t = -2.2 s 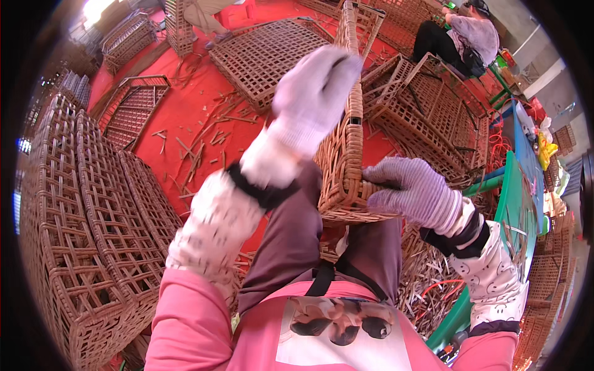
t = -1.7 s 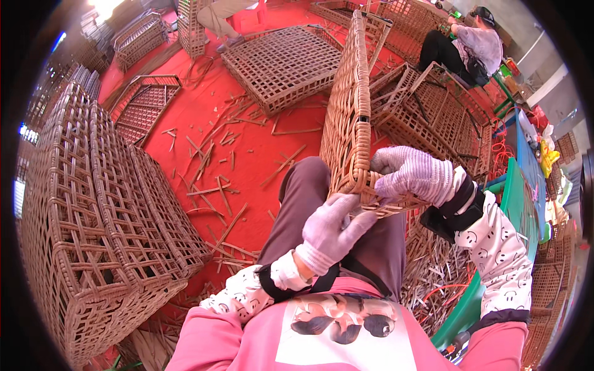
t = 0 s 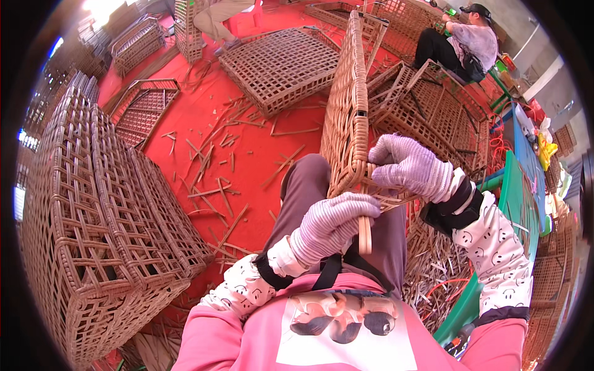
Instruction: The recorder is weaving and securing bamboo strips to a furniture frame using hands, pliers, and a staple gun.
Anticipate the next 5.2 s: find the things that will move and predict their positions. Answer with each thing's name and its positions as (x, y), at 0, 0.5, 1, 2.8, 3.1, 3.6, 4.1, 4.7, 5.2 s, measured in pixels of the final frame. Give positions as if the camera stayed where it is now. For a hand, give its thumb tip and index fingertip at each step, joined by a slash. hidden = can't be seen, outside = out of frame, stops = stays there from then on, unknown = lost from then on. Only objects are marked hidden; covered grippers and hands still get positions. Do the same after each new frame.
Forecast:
woven furniture frame: (349, 130) (349, 131) (347, 125) (364, 103) (360, 128) (360, 132) (359, 89) (362, 98) (358, 132)
short bamboo strip: (365, 230) (361, 194) (361, 189) hidden (339, 150) hidden hidden (372, 133) (371, 198)
left hand: (367, 219)/(375, 213) (362, 199)/(369, 199) (363, 195)/(369, 191) (293, 152)/(294, 141) (343, 144)/(344, 143) (341, 149)/(335, 170) (391, 116)/(378, 129) (379, 166)/(384, 149) (361, 210)/(372, 215)
right hand: (372, 178)/(372, 165) (372, 171)/(371, 162) (369, 172)/(371, 163) (312, 160)/(310, 150) (363, 162)/(361, 158) (379, 181)/(373, 166) (366, 195)/(371, 168) (368, 190)/(381, 167) (371, 188)/(383, 169)

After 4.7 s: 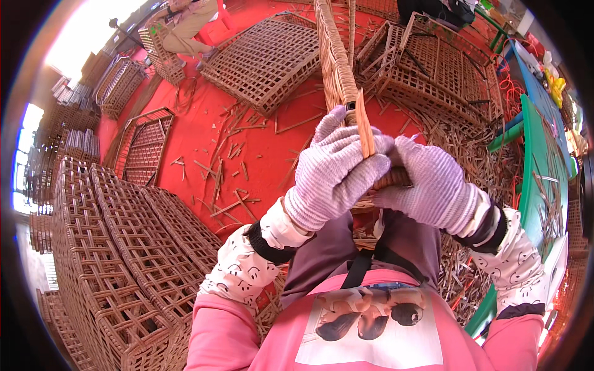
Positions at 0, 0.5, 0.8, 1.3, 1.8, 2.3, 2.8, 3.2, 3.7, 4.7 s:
woven furniture frame: (342, 88) (351, 122) (346, 124) (337, 84) (350, 91) (385, 109) (392, 101) (359, 87) (363, 82) (361, 81)
grey pneumatic staple gun: (535, 295) (535, 295) (535, 295) (535, 295) (535, 295) (535, 295) (533, 287) (552, 234) (478, 226) (468, 227)
short bamboo strip: (365, 128) (377, 210) (374, 228) (365, 120) (378, 110) (370, 71) (402, 87) (400, 82) (407, 83) (403, 85)
left hand: (381, 168)/(383, 144) (367, 228)/(382, 228) (374, 254)/(381, 264) (383, 134)/(393, 126) (412, 148)/(414, 144) (401, 107)/(398, 108) (432, 120)/(428, 123) (420, 110)/(415, 114) (427, 116)/(422, 118) (429, 119)/(423, 121)
right hand: (374, 197)/(385, 163) (382, 185)/(391, 159) (377, 190)/(390, 163) (368, 196)/(391, 174) (523, 141)/(510, 133) (548, 330)/(545, 324) (517, 294)/(531, 285) (521, 267)/(527, 253) (444, 241)/(451, 224) (441, 244)/(448, 221)

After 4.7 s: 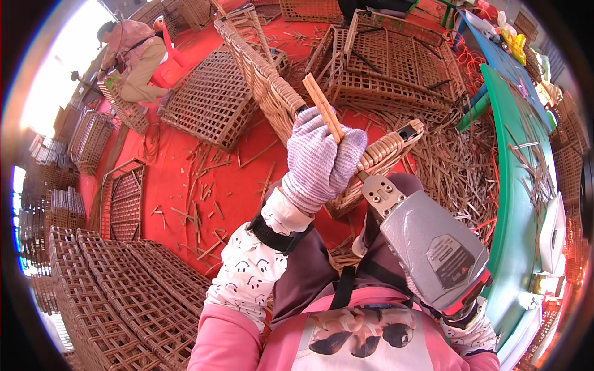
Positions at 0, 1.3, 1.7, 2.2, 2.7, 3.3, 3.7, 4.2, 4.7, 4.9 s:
woven furniture frame: (290, 111) (297, 154) (291, 154) (269, 162) (269, 162) (269, 162) (267, 152) (262, 134) (257, 131) (259, 142)
grey pneumatic staple gun: (429, 246) (521, 279) stops
pink-handled pliers: (489, 345) (489, 345) (488, 343) (478, 225) (342, 219) (337, 230) hidden hidden hidden hidden
short bamboo strip: (325, 109) (215, 192) (255, 242) (304, 293) (313, 259) (381, 357) hidden hidden hidden hidden
left hand: (362, 139)/(356, 143) (286, 205)/(287, 172) (288, 221)/(294, 195) (334, 290)/(335, 259) (344, 292)/(335, 261) (383, 346)/(403, 332) (297, 236)/(269, 193) (299, 210)/(301, 172) (316, 227)/(310, 178) (333, 212)/(331, 175)
right hand: (408, 262)/(412, 237) (525, 289)/(522, 290) (486, 341)/(480, 349) (480, 223)/(497, 187) (379, 208)/(359, 165) (364, 227)/(365, 179) (522, 262)/(534, 255) (522, 300)/(534, 300) (360, 198)/(370, 165) (352, 201)/(361, 169)

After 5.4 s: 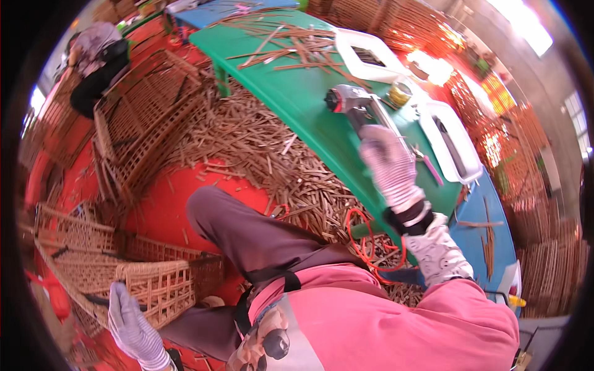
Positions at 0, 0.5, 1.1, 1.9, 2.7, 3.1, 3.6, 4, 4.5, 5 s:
woven furniture frame: (125, 274) (101, 283) (103, 300) (104, 306) (103, 305) (102, 297) (99, 303) (100, 305) (106, 277) (138, 221)
pink-handled pliers: (427, 165) hidden hidden (127, 259) (127, 261) hidden hidden hidden hidden hidden
left hand: (130, 302)/(121, 286) (141, 289)/(128, 275) (145, 295)/(127, 279) (138, 301)/(110, 289) (139, 297)/(111, 286) (132, 273)/(132, 283) (148, 295)/(135, 304) (168, 322)/(150, 331) outside (167, 359)/(136, 359)
right hand: (364, 149)/(368, 132) (421, 165)/(423, 158) (422, 170)/(430, 167) (163, 233)/(122, 209) (156, 229)/(131, 216) (366, 118)/(365, 92) (426, 167)/(432, 152) (341, 117)/(338, 97) (109, 133)/(112, 94) (161, 53)/(167, 51)

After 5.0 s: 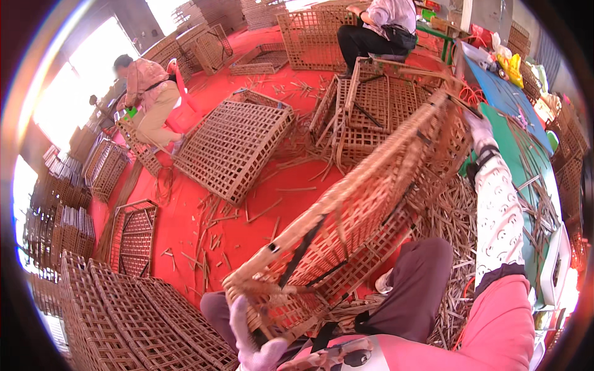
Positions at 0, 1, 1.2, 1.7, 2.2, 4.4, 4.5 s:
woven furniture frame: (357, 213) (321, 221) (295, 232) (297, 250) (307, 208) (292, 221) (296, 219)
long bamboo weaving strips: (418, 70) (418, 70) (418, 70) (418, 70) (418, 70) (343, 260) (333, 256)
loose bamboo strip piece: hidden (352, 185) (352, 185) (352, 185) (352, 185) (345, 200) (330, 199)
left hand: (276, 339)/(239, 301) (335, 333)/(339, 305) (315, 335)/(311, 319) (315, 329)/(311, 318) (294, 274)/(285, 263) (311, 283)/(309, 278) (300, 277)/(297, 273)
right hand: (472, 108)/(474, 108) (360, 352)/(349, 338) (401, 301)/(400, 296) (324, 289)/(334, 264) (328, 206)/(331, 201) (333, 282)/(332, 269) (333, 281)/(334, 268)

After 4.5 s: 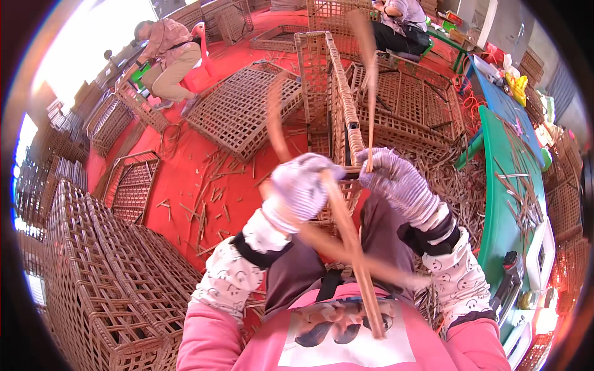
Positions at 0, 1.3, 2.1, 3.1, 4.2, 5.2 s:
woven furniture frame: (338, 121) (339, 118) (371, 166) (355, 158) (349, 148) (341, 121)
long bamboo weaving strips: (332, 213) (301, 203) (299, 105) (341, 112) hidden (295, 199)
loose bamboo strip piece: (372, 97) (404, 92) hidden hidden hidden hidden
left hand: (332, 175)/(330, 170) (374, 194)/(347, 178) (342, 178)/(348, 164) (314, 158)/(313, 147) (356, 176)/(356, 166) (365, 203)/(364, 188)
right hand: (361, 179)/(361, 169) (426, 131)/(412, 160) (466, 286)/(480, 277) (496, 277)/(505, 271) (382, 288)/(382, 289) (446, 225)/(432, 199)

